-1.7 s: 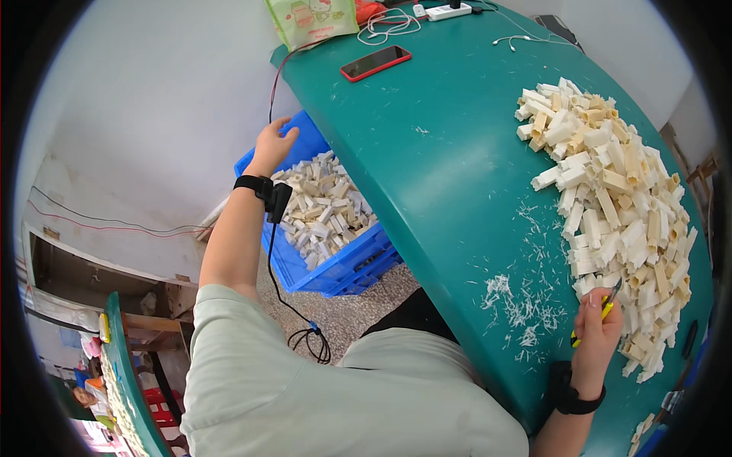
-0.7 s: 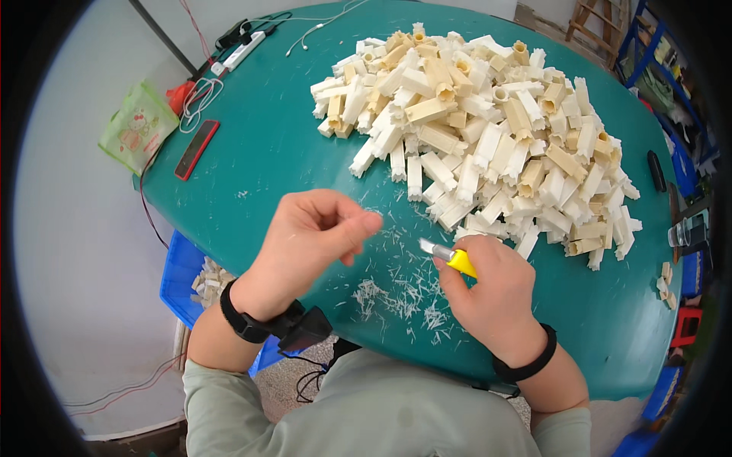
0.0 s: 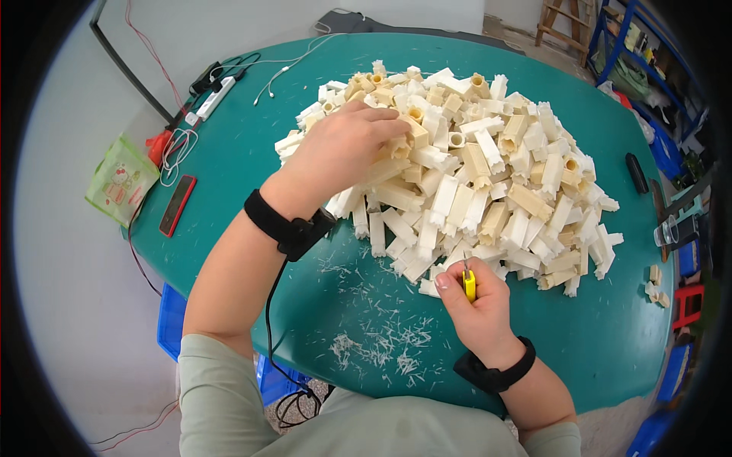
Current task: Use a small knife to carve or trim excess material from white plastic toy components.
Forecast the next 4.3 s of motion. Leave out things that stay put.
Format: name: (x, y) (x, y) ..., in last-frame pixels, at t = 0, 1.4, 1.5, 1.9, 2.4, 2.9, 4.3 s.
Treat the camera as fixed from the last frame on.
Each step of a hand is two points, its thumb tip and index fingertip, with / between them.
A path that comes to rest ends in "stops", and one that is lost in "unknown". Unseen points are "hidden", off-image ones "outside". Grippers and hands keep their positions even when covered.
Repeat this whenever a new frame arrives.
yellow utility knife: (469, 283) (492, 311) (493, 310) (491, 312) (457, 328) (454, 325) (451, 291)
beige plastic tower piece: (395, 144) (455, 284) (455, 284) (447, 284) (432, 271) (423, 269) (414, 288)
left hand: (372, 140)/(401, 125) (434, 298)/(438, 257) (433, 297)/(436, 260) (418, 312)/(416, 283) (413, 318)/(403, 305) (406, 313)/(395, 306) unknown
right hand: (437, 280)/(446, 282) (446, 324)/(465, 281) (444, 323)/(465, 279) (440, 323)/(474, 271) (430, 338)/(451, 322) (427, 335)/(450, 320) (427, 303)/(447, 276)

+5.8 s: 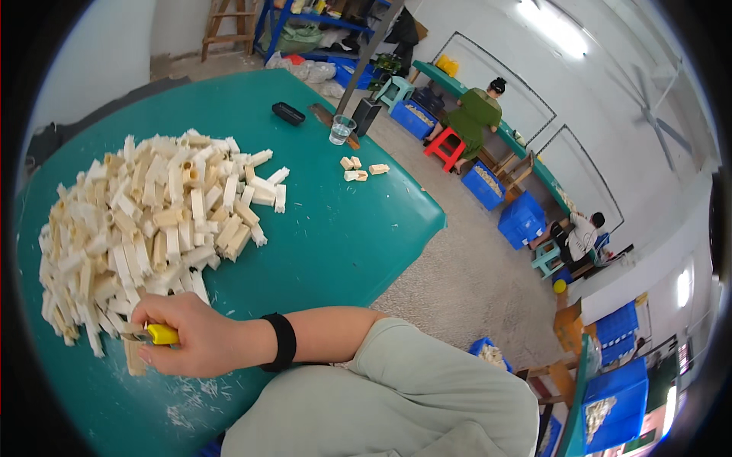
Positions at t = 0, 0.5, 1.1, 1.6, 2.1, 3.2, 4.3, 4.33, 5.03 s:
yellow utility knife: (158, 335) (173, 326) (195, 318) (172, 334) (172, 344) (169, 333) (175, 351) (175, 351) (172, 345)
beige plastic tower piece: (134, 352) (143, 344) (158, 340) (131, 357) (132, 368) (169, 381) (137, 370) (137, 371) (143, 381)
right hand: (149, 355)/(145, 329) (158, 350)/(150, 324) (174, 355)/(154, 327) (169, 359)/(154, 332) (164, 366)/(179, 349) (159, 355)/(179, 337) (168, 376)/(180, 352) (168, 376)/(180, 352) (165, 368)/(178, 341)

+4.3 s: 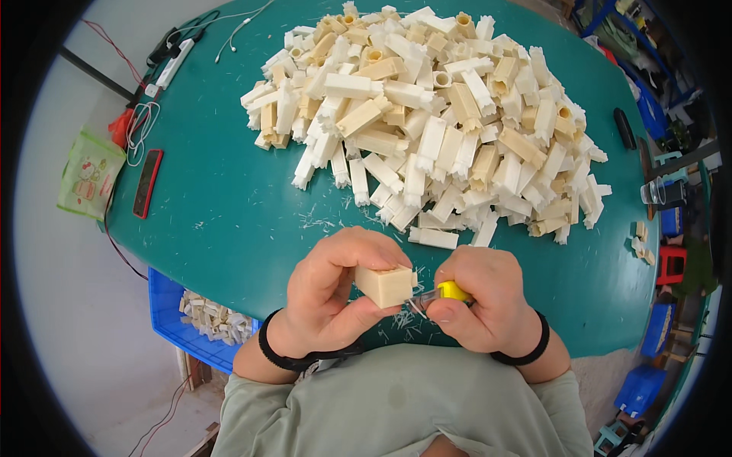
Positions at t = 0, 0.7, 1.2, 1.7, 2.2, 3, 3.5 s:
yellow utility knife: (448, 292) (448, 280) (456, 267) (446, 281) (473, 267) (517, 242) (521, 271)
beige plastic tower piece: (385, 283) (377, 293) (370, 279) (386, 278) (389, 301) (439, 255) (483, 230)
left hand: (397, 309)/(389, 263) (381, 323)/(379, 275) (376, 315)/(390, 259) (386, 278)/(381, 272) (397, 300)/(379, 286) (385, 262)/(372, 193) unknown
right hand: (417, 313)/(446, 291) (416, 297)/(455, 280) (444, 277)/(458, 279) (422, 291)/(446, 293) (453, 231)/(478, 243) (467, 239)/(465, 223) (520, 210)/(510, 203)

